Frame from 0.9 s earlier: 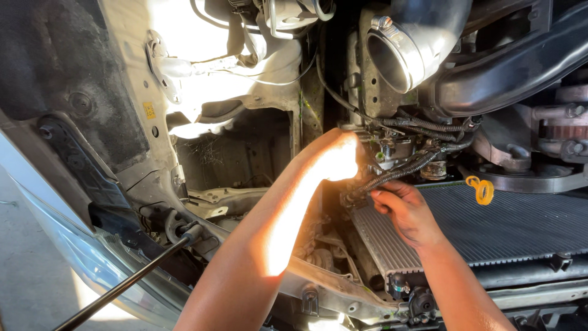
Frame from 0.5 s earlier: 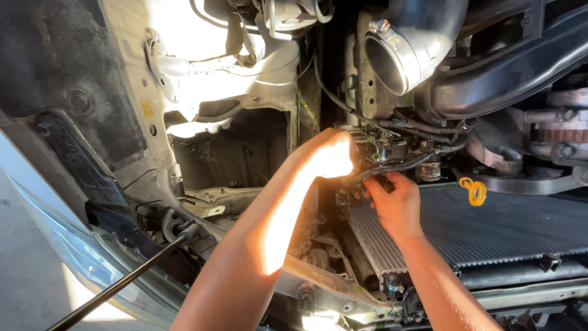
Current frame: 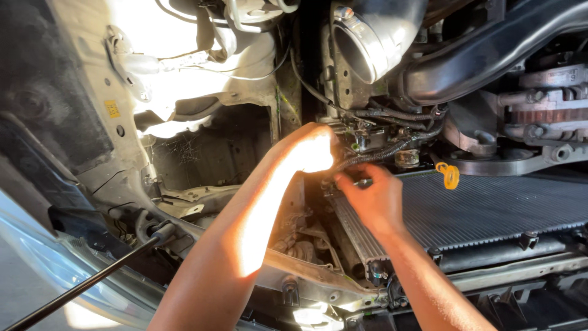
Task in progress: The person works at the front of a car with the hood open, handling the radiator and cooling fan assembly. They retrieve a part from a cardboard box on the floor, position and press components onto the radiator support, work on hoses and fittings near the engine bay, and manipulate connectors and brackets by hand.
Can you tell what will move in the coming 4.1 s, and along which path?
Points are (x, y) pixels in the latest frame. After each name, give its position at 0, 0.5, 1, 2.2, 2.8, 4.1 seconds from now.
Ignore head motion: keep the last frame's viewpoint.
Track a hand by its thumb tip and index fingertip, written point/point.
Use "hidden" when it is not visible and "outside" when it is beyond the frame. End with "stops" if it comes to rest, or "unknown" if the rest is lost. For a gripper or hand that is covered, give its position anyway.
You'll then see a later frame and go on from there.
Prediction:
small metal ratchet wrench: (356, 178) (340, 179) (332, 171) hidden hidden hidden
left hand: (326, 157)/(334, 151) (315, 153)/(323, 147) (316, 152)/(322, 141) (328, 150)/(334, 140) (330, 152)/(335, 143) (314, 153)/(313, 148)
right hand: (340, 176)/(349, 170) (333, 175)/(346, 172) (331, 174)/(344, 173) stops

